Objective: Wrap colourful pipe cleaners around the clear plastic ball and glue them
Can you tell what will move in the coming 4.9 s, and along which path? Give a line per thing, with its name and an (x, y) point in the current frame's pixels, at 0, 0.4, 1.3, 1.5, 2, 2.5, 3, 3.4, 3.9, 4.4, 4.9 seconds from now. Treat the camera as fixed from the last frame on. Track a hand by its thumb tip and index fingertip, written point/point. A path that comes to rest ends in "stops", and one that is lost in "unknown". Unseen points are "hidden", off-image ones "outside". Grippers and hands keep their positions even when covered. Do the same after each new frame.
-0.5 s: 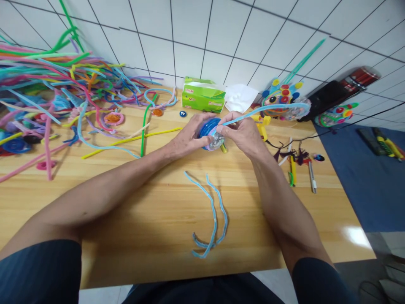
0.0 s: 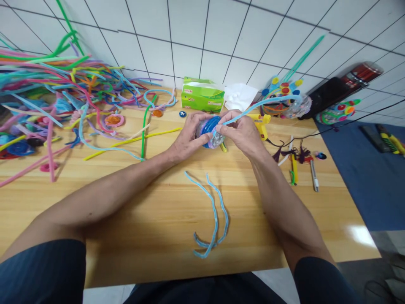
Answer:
long light blue pipe cleaner: (256, 105) (256, 106) (252, 106) (252, 106) (254, 105) (243, 92) (245, 91) (244, 91) (242, 93) (242, 92) (242, 88)
yellow hot glue gun: (263, 123) (263, 123) (263, 123) (263, 123) (263, 123) (261, 122) (259, 121) (271, 116) (251, 123) stops
right hand: (216, 128)/(220, 126) (216, 128)/(221, 125) (218, 127)/(222, 125) (218, 127)/(222, 126) (216, 127)/(219, 126) (233, 117)/(237, 114) (255, 128)/(262, 125) (261, 125)/(262, 131) (243, 130)/(248, 136) stops

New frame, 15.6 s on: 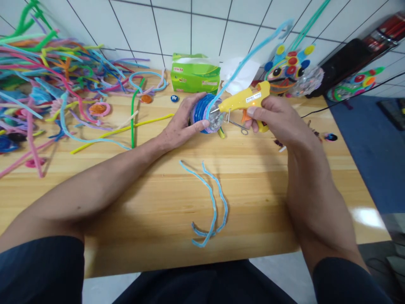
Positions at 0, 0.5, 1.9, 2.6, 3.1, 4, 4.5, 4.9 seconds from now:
long light blue pipe cleaner: (240, 65) (241, 65) (242, 65) (243, 66) (255, 76) (256, 72) (262, 65) (262, 72)
yellow hot glue gun: (249, 99) (249, 98) (256, 98) (258, 98) stops
right hand: (244, 105)/(248, 121) (241, 104)/(247, 120) (250, 104)/(253, 104) (222, 104)/(231, 90) (209, 108)/(215, 106) (212, 108)/(216, 106) (209, 107)/(215, 107) (206, 104)/(215, 107)

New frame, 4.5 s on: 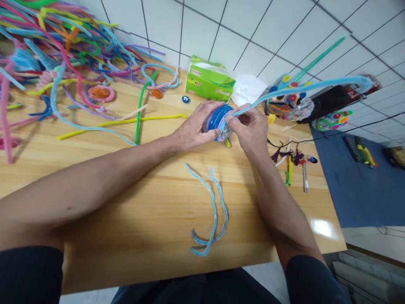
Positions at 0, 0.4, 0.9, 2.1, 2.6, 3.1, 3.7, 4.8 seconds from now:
long light blue pipe cleaner: (282, 91) (281, 97) (265, 100) (277, 104) (266, 97) (262, 108) (266, 107) (260, 110)
left hand: (220, 136)/(227, 106) (223, 136)/(228, 106) (223, 134)/(229, 106) (222, 137)/(227, 103) (222, 130)/(222, 106) (220, 131)/(221, 106) (218, 133)/(220, 106) (218, 128)/(221, 107)

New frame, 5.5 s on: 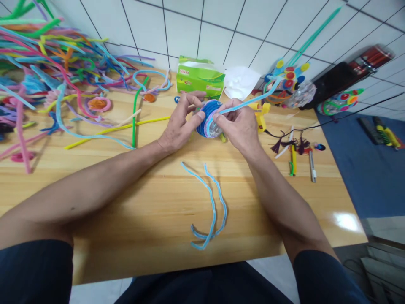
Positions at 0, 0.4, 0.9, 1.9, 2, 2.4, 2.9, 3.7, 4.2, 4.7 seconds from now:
long light blue pipe cleaner: (252, 101) (251, 100) (251, 90) (246, 90) (248, 89) (254, 89) (244, 85) stops
yellow hot glue gun: (262, 111) (262, 111) (262, 111) (256, 117) (252, 117) (252, 117) (256, 115) stops
left hand: (204, 116)/(203, 107) (208, 126)/(214, 101) stops
right hand: (206, 111)/(216, 115) (208, 113)/(216, 115) (245, 114)/(252, 123) (246, 126)/(251, 134) (244, 126)/(248, 133) (243, 126)/(245, 129) (244, 124)/(246, 126) stops

